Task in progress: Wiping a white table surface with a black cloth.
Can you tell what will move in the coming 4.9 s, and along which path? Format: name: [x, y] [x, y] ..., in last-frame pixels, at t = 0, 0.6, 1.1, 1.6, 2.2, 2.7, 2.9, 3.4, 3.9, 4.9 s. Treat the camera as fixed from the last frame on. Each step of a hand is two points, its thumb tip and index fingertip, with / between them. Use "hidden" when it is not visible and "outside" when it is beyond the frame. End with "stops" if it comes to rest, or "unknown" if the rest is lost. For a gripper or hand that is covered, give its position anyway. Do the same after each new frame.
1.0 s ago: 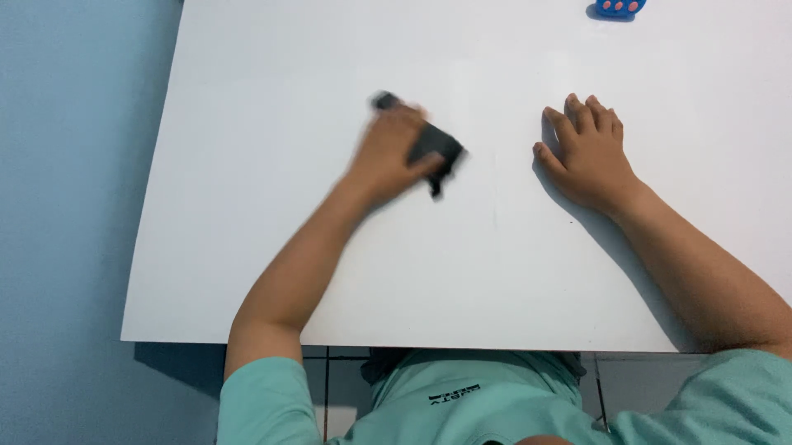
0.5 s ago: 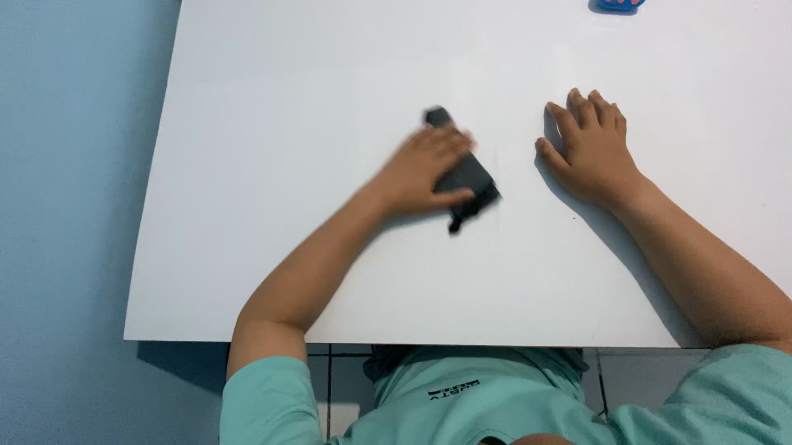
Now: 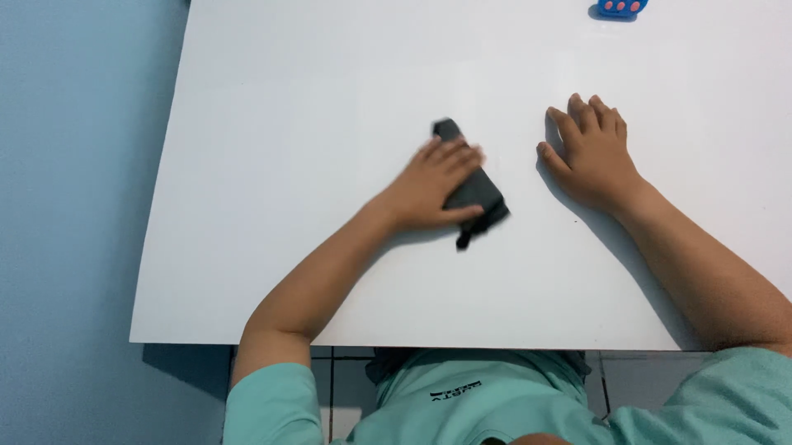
folded black cloth: [469, 180] [435, 152] [340, 117] [410, 128] [454, 167] [412, 147] [473, 193] [355, 115] [422, 139] [358, 115]
left hand: [473, 203]/[471, 148] [454, 179]/[442, 137] [363, 118]/[324, 91] [430, 150]/[413, 111] [463, 189]/[459, 140] [432, 170]/[417, 129] [478, 226]/[485, 177] [380, 123]/[354, 91] [440, 161]/[428, 129] [379, 123]/[356, 92]

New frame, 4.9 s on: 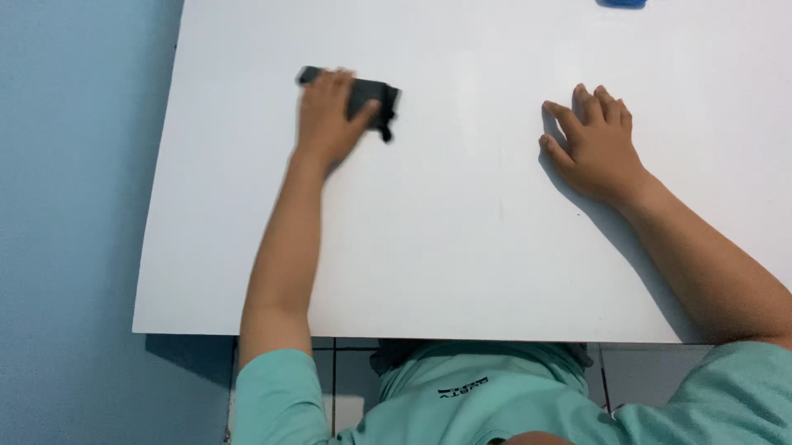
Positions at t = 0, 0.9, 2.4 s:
folded black cloth: [353, 98] [346, 101] [461, 157]
left hand: [375, 106]/[351, 73] [385, 112]/[355, 79] [467, 187]/[471, 136]

